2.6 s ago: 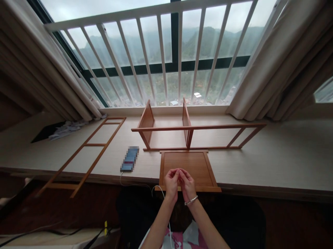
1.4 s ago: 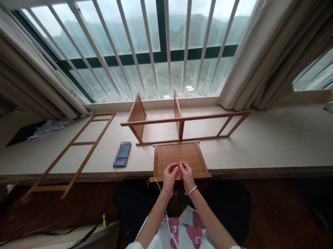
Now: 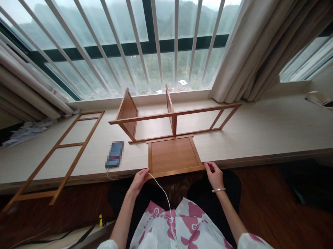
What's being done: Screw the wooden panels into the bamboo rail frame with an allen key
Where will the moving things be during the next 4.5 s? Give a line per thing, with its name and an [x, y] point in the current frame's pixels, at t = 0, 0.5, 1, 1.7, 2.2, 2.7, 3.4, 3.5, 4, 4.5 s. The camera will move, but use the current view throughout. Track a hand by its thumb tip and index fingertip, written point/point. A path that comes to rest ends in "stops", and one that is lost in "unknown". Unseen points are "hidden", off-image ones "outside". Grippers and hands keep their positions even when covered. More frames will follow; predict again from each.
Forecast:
wooden shelf panel: [174, 155] [173, 156] [173, 156] [174, 157] [172, 157] [181, 161] [200, 161] [203, 161] [208, 160] [209, 160]
left hand: [149, 170]/[151, 170] [151, 170]/[153, 170] [152, 170]/[152, 169] [151, 172]/[152, 171] [149, 174]/[151, 173] [156, 177]/[159, 176] [174, 174]/[176, 174] [176, 173]/[179, 173] [177, 170]/[181, 171] [152, 167]/[153, 165]
right hand: [206, 165]/[205, 164] [189, 167]/[185, 167] [196, 166]/[193, 164] [199, 168]/[200, 169] [200, 170]/[201, 168] [197, 178]/[196, 173] [205, 181]/[206, 176] [207, 181]/[209, 175] [213, 180]/[214, 174] [213, 177]/[215, 171]

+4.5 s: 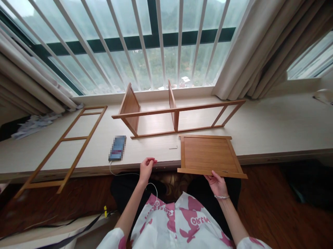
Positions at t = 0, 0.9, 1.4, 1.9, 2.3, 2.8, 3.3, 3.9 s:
bamboo rail frame with two attached panels: [175, 112] [175, 112] [175, 112] [175, 112] [175, 112] [174, 110] [161, 108] [152, 111]
left hand: [153, 160]/[154, 159] [123, 154]/[105, 153] [123, 156]/[106, 155] [124, 151]/[106, 146] [159, 122]/[154, 110] [153, 111]/[152, 112] [138, 108]/[138, 109] [127, 111]/[127, 112]

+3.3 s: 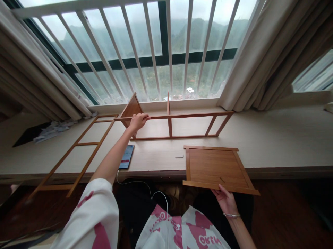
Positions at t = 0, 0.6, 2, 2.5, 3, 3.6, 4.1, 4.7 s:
wooden shelf panel: [216, 168] [212, 165] [213, 167] [212, 167] [210, 166] [209, 166] [204, 166] [200, 165]
bamboo rail frame with two attached panels: [170, 118] [161, 120] [152, 123] [151, 123] [152, 123] stops
left hand: [150, 118]/[149, 119] [140, 121]/[139, 121] [128, 125]/[128, 125] [128, 125]/[127, 124] unknown
right hand: [220, 187]/[222, 181] [217, 184]/[218, 179] [217, 187]/[219, 180] [216, 186]/[218, 180] [215, 185]/[216, 179] [214, 184]/[216, 178] [211, 185]/[212, 180] [207, 187]/[209, 181]

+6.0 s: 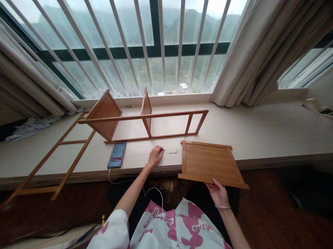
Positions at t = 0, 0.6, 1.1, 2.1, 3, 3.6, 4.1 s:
wooden shelf panel: [210, 163] [208, 163] [209, 164] [261, 146] [191, 93] [172, 78] [184, 92]
left hand: [163, 151]/[164, 151] [162, 151]/[163, 149] [165, 157]/[165, 151] [209, 165]/[222, 154] unknown
right hand: [214, 181]/[215, 175] [212, 179]/[213, 174] [215, 183]/[217, 177] [234, 172]/[251, 166] [207, 116]/[201, 114] [206, 111]/[203, 110] [208, 115]/[205, 115]

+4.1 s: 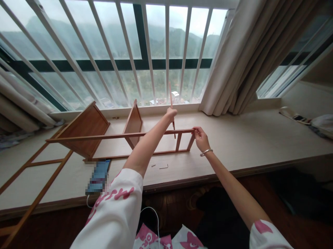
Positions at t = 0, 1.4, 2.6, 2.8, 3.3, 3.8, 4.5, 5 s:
wooden shelf panel: [172, 105] hidden [180, 116] stops
right hand: [196, 131]/[193, 129] [200, 134]/[195, 132] [201, 134]/[196, 132] [201, 135]/[196, 132] [201, 135]/[196, 132] [200, 135]/[195, 132] [200, 135]/[195, 133] [201, 138]/[201, 130]

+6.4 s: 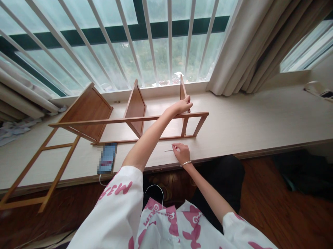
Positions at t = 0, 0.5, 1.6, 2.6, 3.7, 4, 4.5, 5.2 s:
small dark screw: [173, 145] [187, 139] [187, 137] stops
right hand: [175, 147]/[172, 145] [189, 141]/[187, 140] [188, 139]/[187, 138] [189, 138]/[188, 136] stops

